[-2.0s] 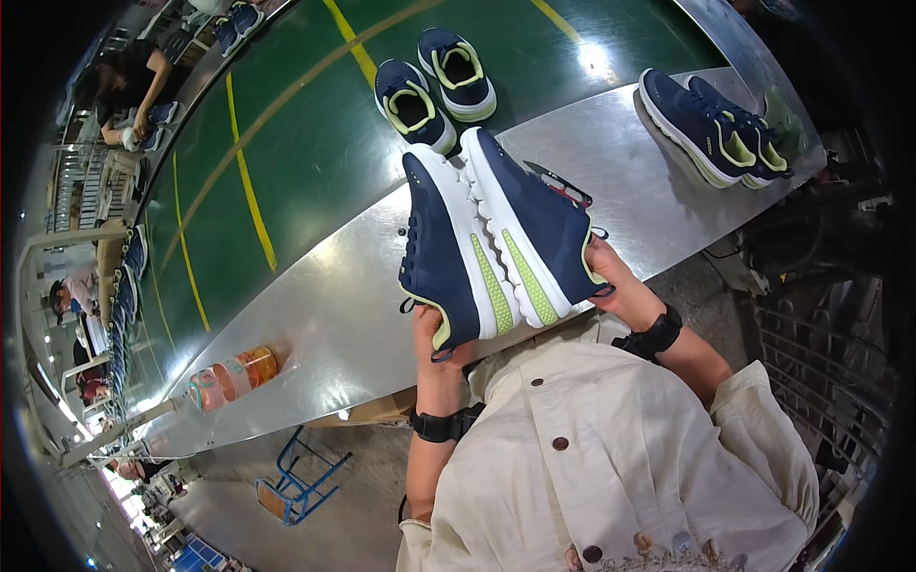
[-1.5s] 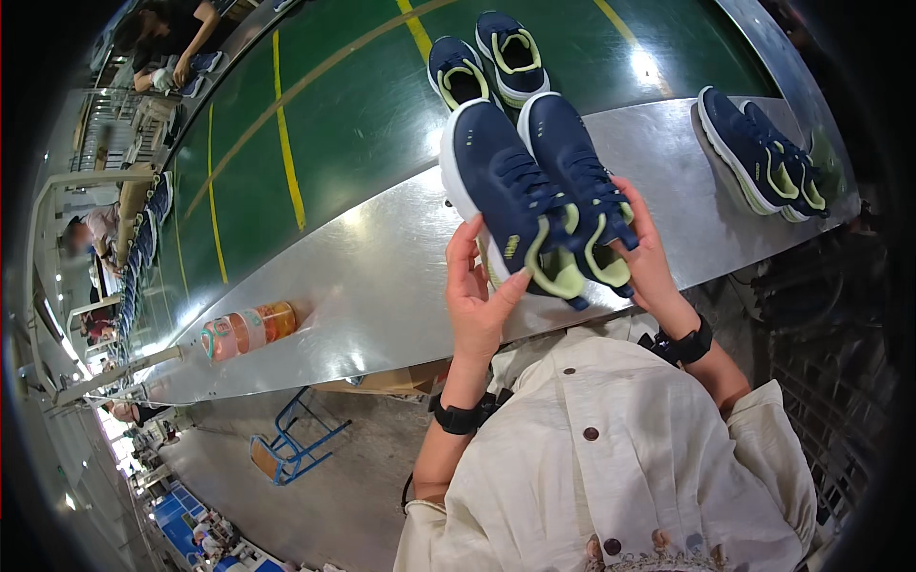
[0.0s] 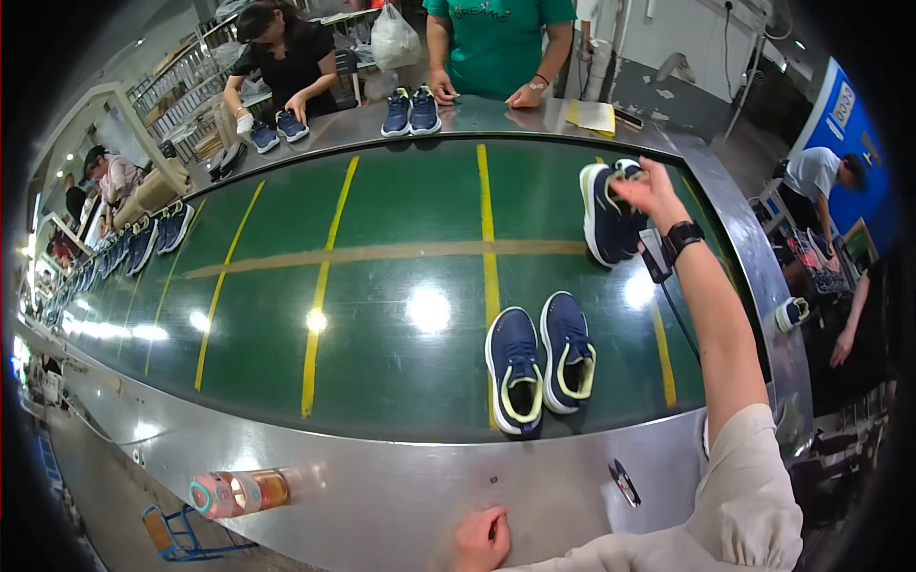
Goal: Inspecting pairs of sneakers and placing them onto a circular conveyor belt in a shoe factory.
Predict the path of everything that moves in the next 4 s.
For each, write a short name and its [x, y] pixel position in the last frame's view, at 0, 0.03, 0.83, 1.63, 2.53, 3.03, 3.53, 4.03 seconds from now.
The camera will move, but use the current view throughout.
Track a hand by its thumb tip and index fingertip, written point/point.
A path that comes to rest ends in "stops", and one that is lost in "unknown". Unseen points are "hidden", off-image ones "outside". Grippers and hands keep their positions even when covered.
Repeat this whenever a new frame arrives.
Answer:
navy sneaker, left foot: [630, 200] [625, 200] [637, 229] hidden hidden hidden hidden hidden
navy sneaker, left foot: [514, 369] [514, 369] [514, 369] [535, 462] [508, 500] [521, 475] [552, 471] [533, 452]
navy sneaker, right foot: [567, 350] [567, 350] [567, 350] [591, 469] [595, 483] [609, 479] [613, 471] [589, 471]
left hand: [500, 517]/[502, 512] [500, 517]/[503, 512] [512, 497]/[511, 490] [541, 511]/[507, 471] [496, 547]/[514, 526] [557, 545]/[514, 513] [554, 555]/[521, 509] [514, 507]/[511, 483]
right hand: [640, 162]/[628, 171] [636, 152]/[628, 163] [524, 423]/[533, 380] [604, 511]/[616, 483] [620, 519]/[610, 490] [619, 529]/[640, 481] [620, 509]/[624, 481] [612, 501]/[617, 464]

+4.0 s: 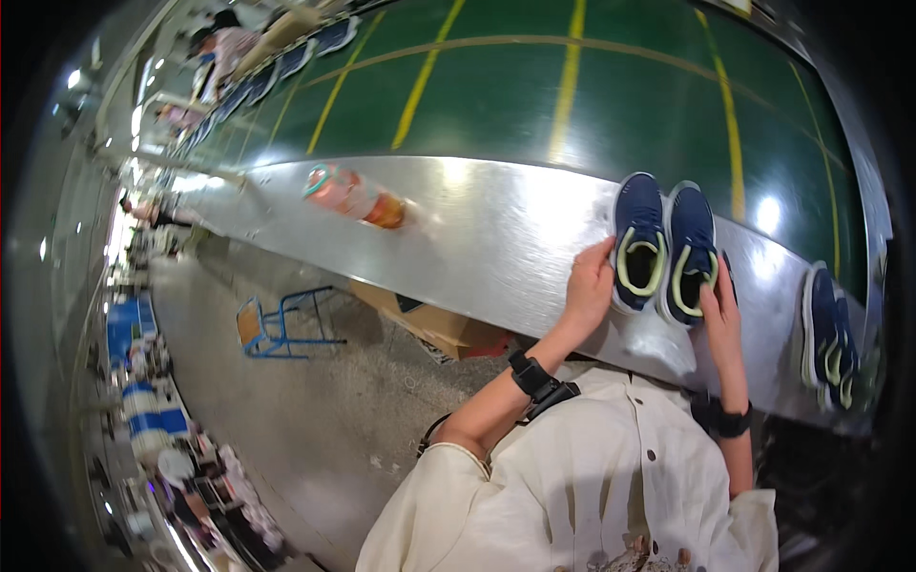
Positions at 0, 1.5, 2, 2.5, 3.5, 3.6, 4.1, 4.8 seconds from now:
navy sneaker, left foot: [638, 240] [704, 20] [704, 20] [704, 20] hidden hidden hidden hidden
navy sneaker, right foot: [688, 250] [657, 6] [657, 6] [657, 6] hidden hidden hidden hidden
navy sneaker, left foot: hidden hidden [838, 205] [811, 201] [603, 235] [598, 241] [594, 237] [607, 227]
navy sneaker, right foot: hidden hidden [859, 216] [837, 199] [651, 229] [649, 238] [654, 238] [670, 237]
left hand: [609, 261]/[612, 237] [594, 279]/[602, 274] [586, 260]/[595, 258] [591, 266]/[597, 264] [610, 260]/[583, 222] [600, 270]/[577, 226] [601, 280]/[569, 224] [593, 286]/[579, 230]
right hand: [706, 286]/[716, 254] [730, 54]/[724, 50] [820, 275]/[825, 257] [825, 238]/[834, 224] [631, 312]/[642, 288] [658, 295]/[670, 276] [661, 285]/[679, 239] [691, 300]/[705, 262]

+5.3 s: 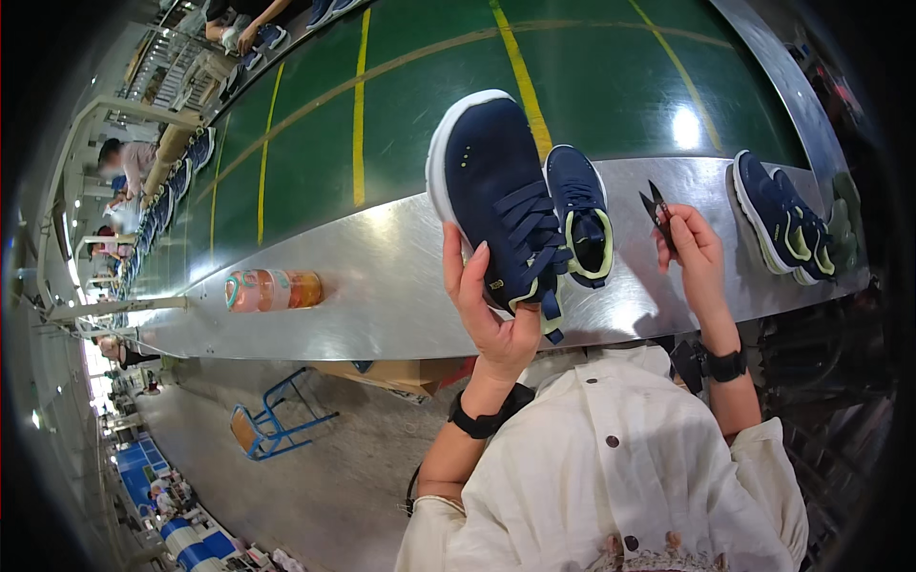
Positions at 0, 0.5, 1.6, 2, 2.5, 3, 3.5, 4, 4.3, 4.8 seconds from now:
navy sneaker, left foot: [494, 200] [489, 203] [507, 204] [502, 204] [511, 201] [511, 201] [517, 206] [502, 211] [491, 221] [491, 221]
red and black thread snips: [660, 216] [600, 274] [605, 275] [601, 269] [602, 260] [602, 267] [603, 262] [612, 221] [617, 213] [620, 223]
left hand: [526, 281]/[482, 243] [527, 290]/[490, 265] [533, 290]/[489, 267] [535, 289]/[500, 268] [530, 288]/[492, 257] [535, 285]/[495, 259] [534, 289]/[496, 257] [511, 255]/[459, 221] [513, 258]/[480, 208] [569, 249]/[553, 200]
right hand: [675, 216]/[657, 214] [595, 293]/[602, 258] [597, 298]/[605, 261] [592, 290]/[603, 261] [601, 275]/[607, 253] [598, 283]/[605, 258] [599, 279]/[610, 254] [630, 230]/[621, 227] [627, 217]/[621, 218] [628, 229]/[629, 217]

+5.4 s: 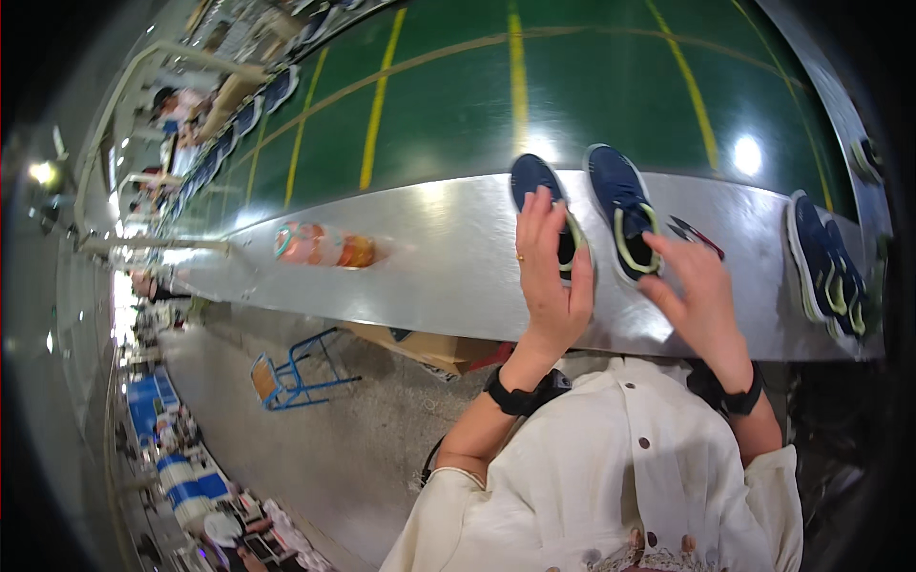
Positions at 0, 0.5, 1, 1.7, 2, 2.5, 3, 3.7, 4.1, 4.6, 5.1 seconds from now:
navy sneaker, left foot: [541, 200] [586, 118] outside [708, 25] stops
navy sneaker, right foot: [624, 210] [636, 165] [628, 1] outside stops
navy sneaker, left foot: [814, 257] [814, 257] [814, 257] [814, 257] [814, 257] [805, 237] [575, 231] [578, 217] [586, 215] [604, 215] [614, 201]
navy sneaker, right foot: [847, 276] [847, 276] [847, 276] [847, 276] [847, 276] [840, 246] [641, 215] [639, 207] [652, 206] [680, 215] [668, 209]
red and black thread snips: [697, 237] [697, 237] [697, 237] [697, 237] [697, 237] [697, 237] [697, 237] [697, 237] [697, 237] [708, 236] [717, 234]
left hand: [577, 250]/[559, 209] [541, 230]/[535, 215] [565, 252]/[565, 237] [559, 242]/[560, 230] [564, 239]/[565, 226] [571, 251]/[570, 233] [591, 256]/[552, 213] [604, 257]/[550, 213] [604, 255]/[564, 213] [596, 261]/[580, 215] [612, 277]/[615, 226]
right hand: [653, 284]/[655, 240] [624, 138]/[632, 133] outside [838, 213]/[840, 191] [824, 316]/[839, 292] [817, 267]/[829, 271] [626, 299]/[632, 278] [662, 255]/[668, 214] [676, 258]/[687, 211] [708, 252]/[697, 235] [725, 247]/[730, 229]

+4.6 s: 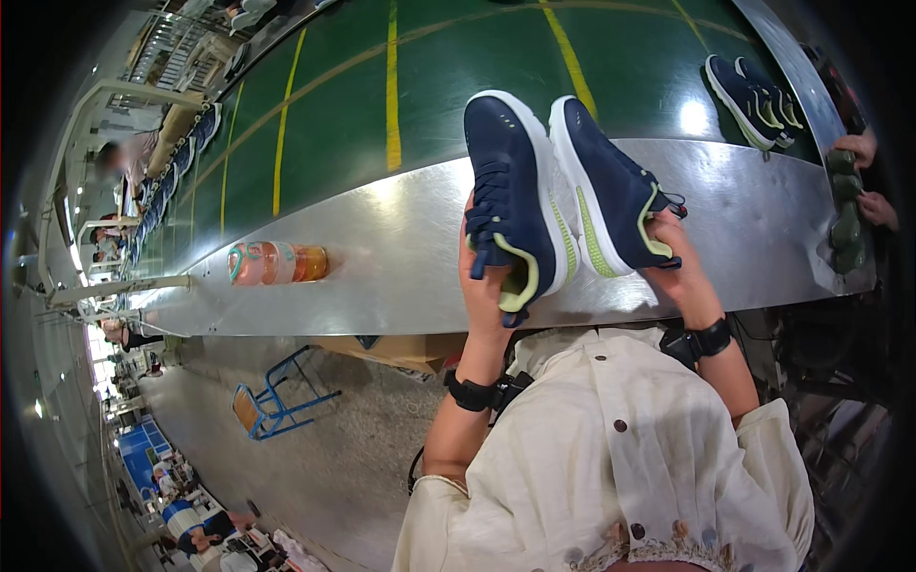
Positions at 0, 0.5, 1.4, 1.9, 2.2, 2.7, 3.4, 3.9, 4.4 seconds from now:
navy sneaker, left foot: [515, 200] [512, 186] [551, 188] [546, 185] [546, 185] [546, 182] [548, 180] stops
red and black thread snips: [650, 200] [653, 200] [631, 252] [636, 262] [632, 263] [630, 263] [635, 259] [635, 243] [630, 240]
left hand: [506, 252]/[486, 206] [519, 267]/[505, 214] [535, 287]/[555, 241] [536, 282]/[563, 251] [540, 275]/[565, 255] [550, 271]/[567, 251] [558, 270]/[575, 247] [557, 266]/[577, 230] unknown
right hand: [641, 221]/[628, 204] [663, 211]/[667, 191] [642, 269]/[647, 237] [639, 278]/[645, 252] [633, 280]/[637, 255] [626, 278]/[632, 253] [629, 280]/[640, 247] [629, 262]/[632, 238] [626, 253]/[626, 231]

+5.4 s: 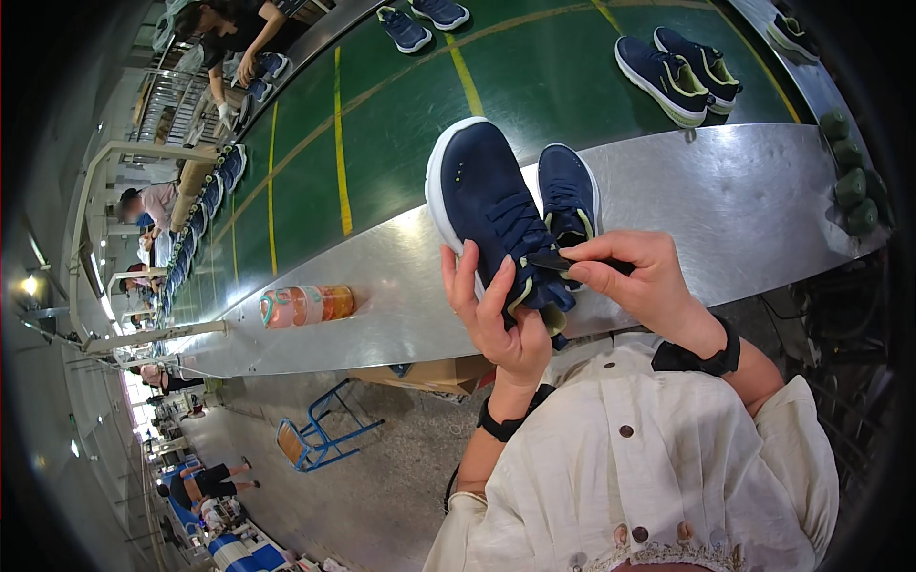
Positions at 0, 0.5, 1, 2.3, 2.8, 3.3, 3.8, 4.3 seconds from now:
navy sneaker, left foot: [490, 217] [486, 218] [485, 219] [487, 225] [500, 225] [507, 217] outside outside
navy sneaker, right foot: [570, 193] [570, 193] [570, 193] [570, 193] [570, 193] [553, 189] [490, 18] outside
red and black thread snips: [571, 262] [569, 268] [566, 267] [569, 241] [612, 208] [646, 261] stops
left hand: [514, 291]/[509, 261] [510, 291]/[508, 264] [508, 302]/[506, 266] [496, 281]/[474, 254] [494, 245]/[473, 223] [510, 256]/[486, 229] [497, 251]/[485, 236] [499, 252]/[497, 240]
right hand: [573, 271]/[569, 252] [570, 279]/[567, 256] [564, 278]/[560, 257] [579, 250]/[575, 243] [608, 211]/[607, 205] [565, 304]/[549, 261] outside outside

